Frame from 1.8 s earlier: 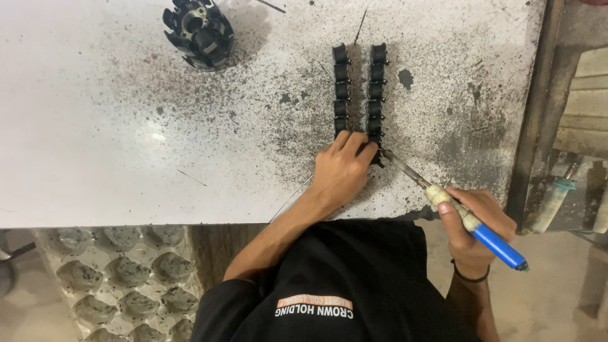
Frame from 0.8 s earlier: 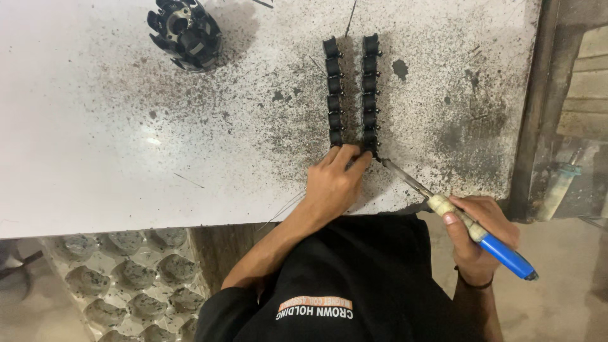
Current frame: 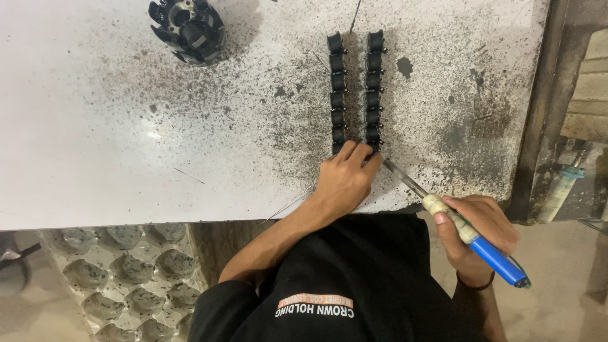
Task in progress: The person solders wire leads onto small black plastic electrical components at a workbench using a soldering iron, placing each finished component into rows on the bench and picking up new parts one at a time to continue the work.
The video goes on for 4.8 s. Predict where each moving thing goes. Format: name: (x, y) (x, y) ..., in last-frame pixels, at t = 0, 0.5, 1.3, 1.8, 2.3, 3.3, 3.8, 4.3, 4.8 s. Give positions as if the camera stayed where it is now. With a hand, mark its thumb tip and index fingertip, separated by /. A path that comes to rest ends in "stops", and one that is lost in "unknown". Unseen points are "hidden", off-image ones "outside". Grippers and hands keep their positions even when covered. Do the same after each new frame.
soldering iron with blue and cream handle: (448, 216) (469, 192) (438, 202) (437, 200) (447, 201) (466, 190) (445, 187) (446, 186) (451, 186)
left hand: (365, 168)/(378, 155) (347, 159)/(361, 141) (363, 161)/(367, 152) (362, 162)/(371, 151) (360, 162)/(369, 150) (362, 156)/(367, 148) (359, 148)/(369, 134) stops
right hand: (436, 209)/(446, 195) (482, 202)/(472, 181) (436, 206)/(439, 189) (438, 206)/(438, 191) (445, 207)/(444, 190) (468, 196)/(468, 179) (445, 192)/(446, 176) (447, 190)/(447, 173) (450, 191)/(450, 174)

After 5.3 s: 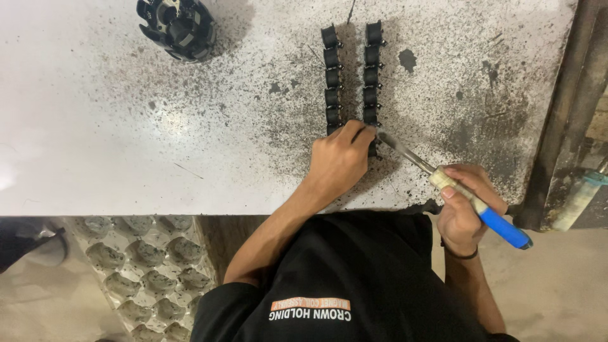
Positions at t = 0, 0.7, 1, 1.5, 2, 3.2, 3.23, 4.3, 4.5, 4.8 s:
soldering iron with blue and cream handle: (451, 187) (452, 171) (445, 171) (451, 166) (452, 168) (443, 147) (443, 147) stops
left hand: (360, 138)/(370, 130) (353, 117)/(372, 95) (360, 127)/(370, 115) (363, 128)/(373, 117) (363, 123)/(370, 116) (353, 101)/(370, 84) (354, 103)/(370, 87) (366, 104)/(370, 96) stops
right hand: (451, 191)/(452, 172) (452, 176)/(456, 158) (446, 176)/(450, 160) (453, 172)/(459, 155) (454, 172)/(455, 154) (448, 154)/(455, 138) stops

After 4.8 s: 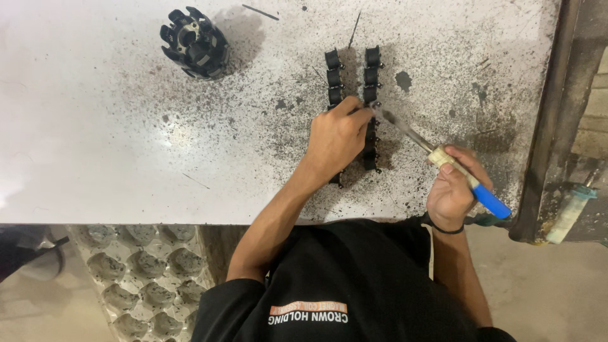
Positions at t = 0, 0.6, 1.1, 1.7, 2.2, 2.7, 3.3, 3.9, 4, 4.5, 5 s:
soldering iron with blue and cream handle: (444, 161) (441, 161) (447, 145) (437, 144) (439, 141) (441, 141) (441, 139) (421, 92) (415, 94) stops
thin solder wire: hidden hidden (296, 219) hidden hidden hidden hidden (284, 185) (282, 200) stops
left hand: (365, 118)/(371, 114) (362, 116)/(371, 109) (363, 98)/(375, 87) (362, 101)/(372, 93) (365, 99)/(371, 93) (366, 98)/(371, 95) (361, 97)/(368, 91) (316, 27)/(330, 10) (318, 49)/(336, 32) (327, 60)/(336, 53) (331, 58)/(336, 58)
right hand: (448, 169)/(450, 153) (444, 167)/(447, 151) (455, 153)/(459, 136) (441, 148)/(445, 134) (445, 147)/(448, 132) (449, 145)/(453, 132) (448, 145)/(449, 130) (423, 96)/(428, 80) (415, 95)/(420, 80) (408, 96)/(413, 80) (408, 94)/(412, 80)

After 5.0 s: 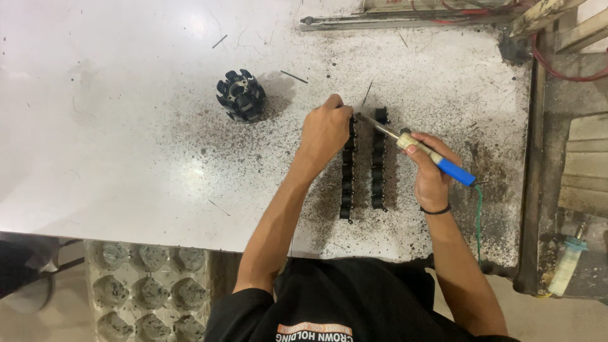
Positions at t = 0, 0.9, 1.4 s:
soldering iron with blue and cream handle: (413, 145) (413, 145) (430, 157)
right hand: (411, 147)/(414, 135) (413, 147)/(415, 134) (430, 157)/(433, 145)

